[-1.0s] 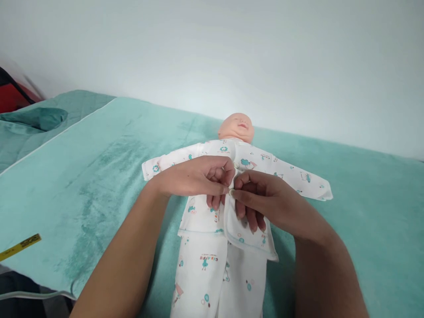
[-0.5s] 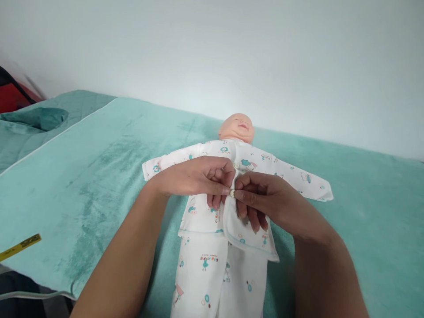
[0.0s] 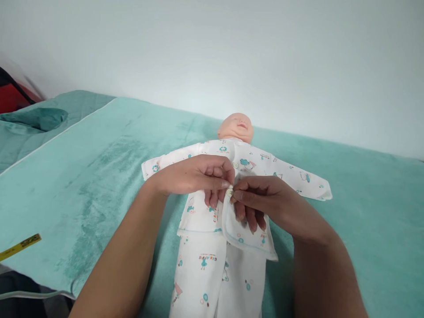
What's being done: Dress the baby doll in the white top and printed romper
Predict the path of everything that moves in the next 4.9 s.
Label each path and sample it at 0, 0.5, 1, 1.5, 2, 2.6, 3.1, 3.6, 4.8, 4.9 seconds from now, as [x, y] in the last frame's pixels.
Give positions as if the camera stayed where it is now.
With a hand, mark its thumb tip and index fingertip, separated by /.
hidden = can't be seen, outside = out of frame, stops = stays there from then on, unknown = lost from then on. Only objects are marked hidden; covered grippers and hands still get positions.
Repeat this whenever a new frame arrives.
white printed baby top: [232, 181] [232, 181] [232, 181] [230, 187] [224, 192] [229, 193] [227, 183] [228, 179] stops
left hand: [232, 186]/[232, 187] [233, 184]/[231, 184] [234, 188]/[231, 184] [216, 147]/[213, 151] [194, 183]/[196, 181] [176, 237]/[183, 235] [157, 196]/[151, 178] [146, 166]/[152, 154] [155, 170]/[154, 155] [154, 171]/[154, 155]
right hand: [235, 197]/[237, 209] [239, 196]/[243, 211] [237, 191]/[243, 208] [275, 158]/[273, 171] [237, 186]/[242, 155] [264, 272]/[259, 241] [309, 232]/[312, 217] [315, 192]/[323, 191] [336, 198]/[337, 191] [331, 198]/[333, 187]

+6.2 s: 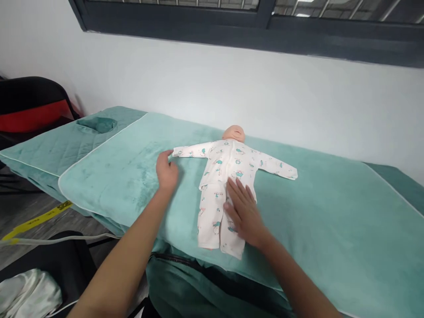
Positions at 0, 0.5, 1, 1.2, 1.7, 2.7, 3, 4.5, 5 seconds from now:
white printed baby top: [229, 163] [230, 164] [230, 164] [230, 164] [230, 164] [230, 164] [230, 164] [235, 148] [234, 148]
white printed romper: [221, 218] [223, 217] [225, 219] [225, 218] [225, 216] [225, 218] [225, 220] [229, 194] [229, 194]
baby doll: [234, 133] [234, 133] [234, 133] [234, 133] [234, 133] [234, 133] [234, 133] [236, 125] [236, 125]
left hand: [171, 166]/[174, 154] [207, 253]/[209, 237] [210, 249]/[214, 244] [208, 249]/[212, 246] [212, 246]/[217, 236] [207, 252]/[210, 247] [194, 221]/[194, 216] [220, 160]/[217, 155] [218, 161]/[216, 155]
right hand: [226, 207]/[226, 183] [232, 254]/[238, 248] [241, 267]/[242, 276] [233, 264]/[235, 269] [232, 260]/[234, 259] [235, 260]/[232, 241] [255, 241]/[258, 224] [248, 162]/[250, 154] [250, 164]/[249, 157]

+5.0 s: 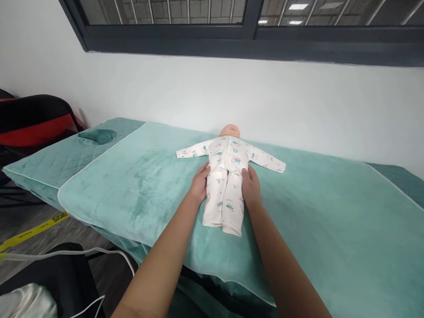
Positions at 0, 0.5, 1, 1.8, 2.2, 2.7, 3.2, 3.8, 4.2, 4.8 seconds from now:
left hand: [212, 168]/[211, 162] [212, 169]/[212, 165] [213, 182]/[214, 175] [207, 198]/[204, 191] [216, 228]/[215, 211] [211, 231]/[216, 227] [208, 230]/[216, 230] [210, 238]/[217, 236] [212, 195]/[214, 189] [220, 172]/[222, 171]
right hand: [244, 170]/[243, 163] [246, 173]/[245, 167] [247, 179]/[250, 173] [247, 181]/[248, 174] [247, 181]/[247, 174] [249, 180]/[249, 175] [249, 181]/[250, 175] [247, 181]/[252, 172] [239, 183]/[239, 174] [249, 182]/[242, 177]

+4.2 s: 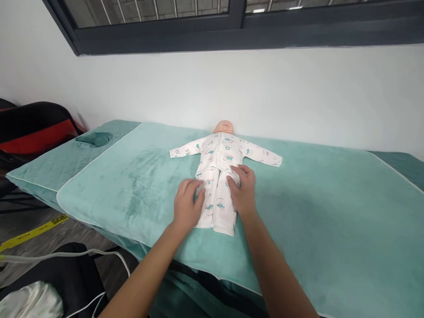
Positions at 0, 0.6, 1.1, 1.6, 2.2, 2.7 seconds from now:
left hand: [203, 192]/[204, 185] [211, 169]/[214, 168] [223, 165]/[219, 171] [216, 162]/[215, 167] [213, 168]/[213, 171] [200, 170]/[202, 172]
right hand: [230, 178]/[231, 169] [240, 177]/[233, 172] [239, 177]/[232, 173] [242, 181]/[234, 174] [242, 184]/[238, 179] [243, 185]/[239, 180]

